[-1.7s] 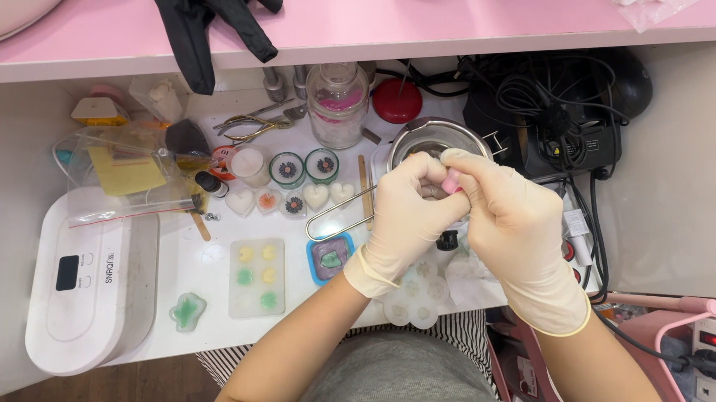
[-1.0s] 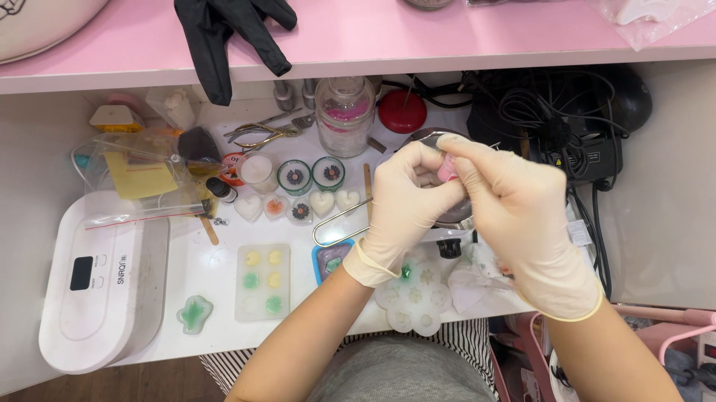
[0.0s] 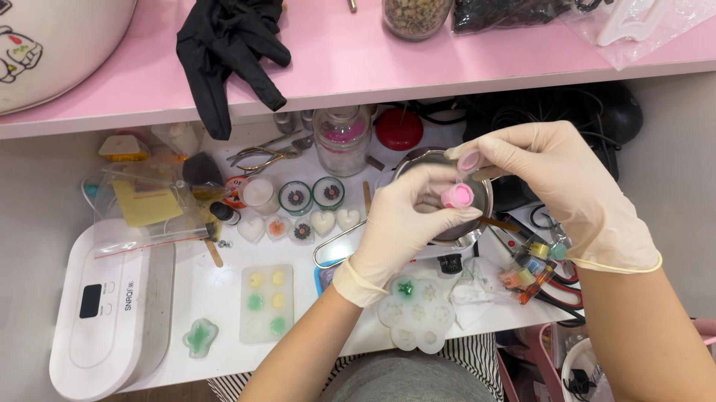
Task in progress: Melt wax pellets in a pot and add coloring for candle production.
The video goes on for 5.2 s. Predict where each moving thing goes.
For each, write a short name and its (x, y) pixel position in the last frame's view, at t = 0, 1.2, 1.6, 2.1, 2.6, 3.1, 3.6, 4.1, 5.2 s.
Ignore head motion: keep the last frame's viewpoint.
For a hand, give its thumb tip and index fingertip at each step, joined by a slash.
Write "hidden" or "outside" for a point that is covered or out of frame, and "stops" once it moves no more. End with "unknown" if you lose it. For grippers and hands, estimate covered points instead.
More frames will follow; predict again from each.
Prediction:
small pink dye jar with flip lid: (456, 197) (408, 174) (398, 173) (442, 209) (446, 225) (443, 232) (441, 234) (426, 229) (413, 219)
long gold spoon: (503, 226) (465, 216) (492, 193) (561, 191) (551, 206) (534, 209) (525, 200) (560, 182) (476, 203)
left hand: (469, 209)/(460, 174) (429, 190)/(416, 154) (419, 190)/(404, 151) (454, 226)/(450, 189) (456, 248)/(455, 209) (456, 249)/(453, 215) (455, 252)/(450, 219) (436, 245)/(434, 211) (426, 238)/(420, 197)
right hand: (486, 142)/(467, 153) (475, 237)/(476, 215) (536, 182)/(521, 186) (689, 189)/(615, 204) (676, 204)/(608, 216) (652, 180)/(593, 207) (612, 150)/(565, 183) (665, 169)/(606, 191) (520, 197)/(509, 194)

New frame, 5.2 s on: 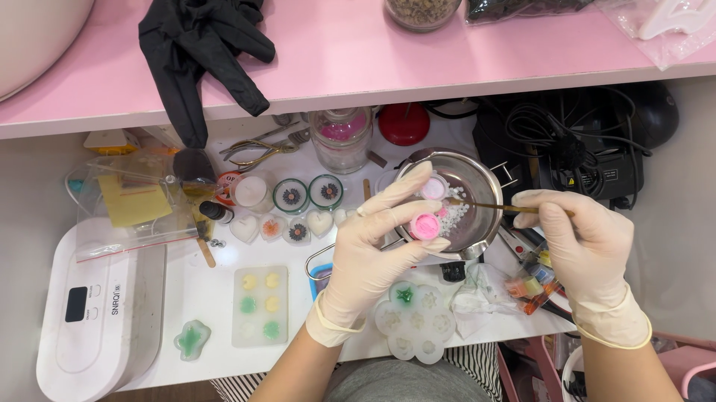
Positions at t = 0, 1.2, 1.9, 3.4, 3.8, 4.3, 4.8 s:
small pink dye jar with flip lid: (425, 227) (469, 210) (490, 199) (599, 294) (624, 272) (611, 275) (609, 288)
long gold spoon: (492, 207) (492, 231) stops
clear bag of colored dye jars: (535, 281) (535, 281) (535, 281) (556, 273) (561, 275) (571, 285) (574, 321)
left hand: (439, 248)/(435, 203) (478, 232)/(480, 194) (507, 229)/(490, 204) (537, 288)/(536, 263) (546, 289)/(545, 259) (588, 304)/(598, 259) (618, 325)/(625, 262)
right hand: (542, 202)/(530, 198) (522, 213)/(494, 174) (488, 205)/(488, 178) (594, 300)/(605, 281) (624, 275)/(635, 263) (624, 277)/(625, 256) (641, 304)/(637, 273)

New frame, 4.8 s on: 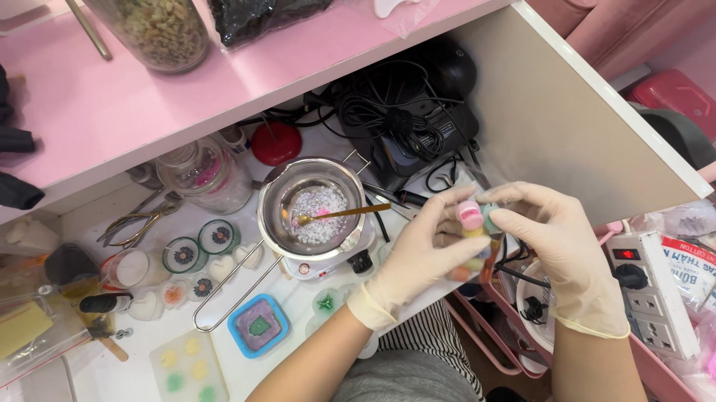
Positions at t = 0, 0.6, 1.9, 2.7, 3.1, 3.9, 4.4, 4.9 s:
long gold spoon: (345, 212) (345, 212) (345, 212) (299, 232) (318, 216) (302, 219) (311, 234) (303, 230)
clear bag of colored dye jars: (478, 251) (480, 281) (680, 252) hidden hidden hidden hidden hidden
steel melting pot with wire handle: (312, 209) (312, 209) (312, 209) (312, 209) (302, 216) (301, 216) stops
left hand: (479, 245)/(471, 189) (450, 262)/(470, 259) (253, 291)/(272, 258) (260, 315)/(224, 279) (262, 307)/(237, 281) stops
right hand: (496, 217)/(489, 193) (498, 246)/(496, 254) outside (354, 232)/(337, 219) (366, 203)/(360, 206) (348, 197)/(339, 202) (360, 198)/(351, 205) (349, 208)/(339, 209)

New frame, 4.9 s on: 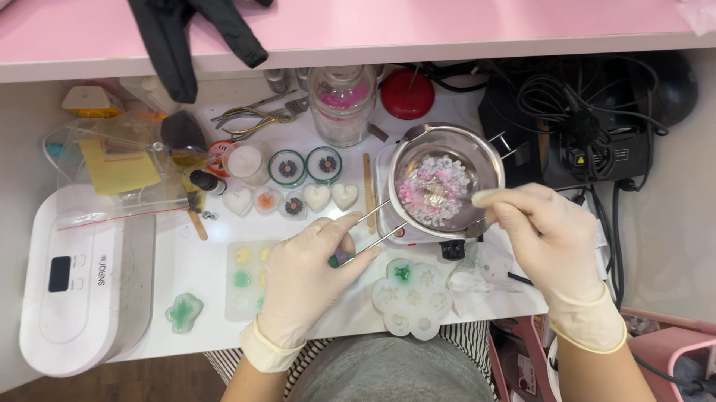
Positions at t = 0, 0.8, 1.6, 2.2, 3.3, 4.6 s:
long gold spoon: (472, 199) (497, 193) (472, 202) (498, 186) (516, 185) (481, 180)
right hand: (506, 196)/(494, 193) (529, 194)/(512, 186) (515, 207)/(502, 201) (527, 183)/(518, 181) (548, 172)/(537, 179) (507, 186)/(498, 184)

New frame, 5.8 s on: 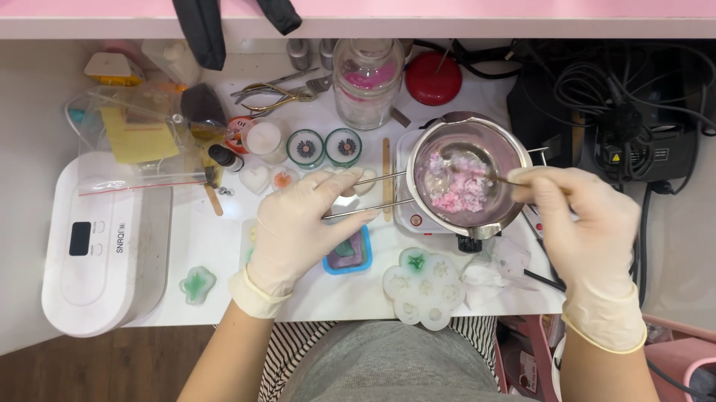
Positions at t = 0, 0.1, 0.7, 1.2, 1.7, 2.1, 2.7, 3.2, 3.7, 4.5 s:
long gold spoon: (498, 179) (484, 191) (501, 191) (526, 186) (503, 197) (497, 190) (501, 177) (482, 207) (509, 190) (458, 201)
left hand: (371, 214)/(357, 171) (372, 216)/(359, 174) (375, 221)/(363, 182) (380, 230)/(367, 191) (381, 232)/(368, 193) (382, 233)/(368, 196) (382, 233)/(368, 197) (382, 233)/(368, 197) (383, 234)/(368, 199) (383, 237)/(369, 205)
right hand: (536, 181)/(522, 181) (526, 185)/(513, 182) (533, 182)/(520, 182) (560, 181)/(548, 189) (539, 196)/(524, 194) (530, 189)/(518, 182) (534, 180)/(523, 177) (537, 204)/(522, 202) (541, 190)/(530, 187) (506, 205)/(492, 196)

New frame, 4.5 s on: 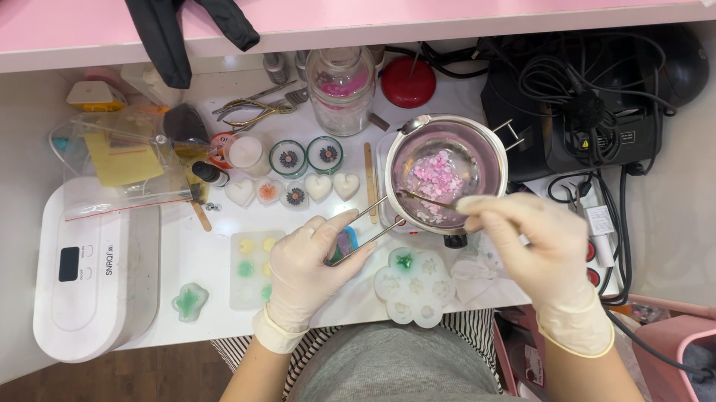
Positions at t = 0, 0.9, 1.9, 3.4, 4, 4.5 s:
long gold spoon: (442, 204) (490, 218) (504, 163) (496, 202) (516, 202) (482, 182)
right hand: (488, 206)/(474, 198) (518, 208)/(508, 207) (552, 179)/(539, 179) (534, 205)/(525, 205) (555, 192)/(539, 202) (527, 182)/(517, 180)

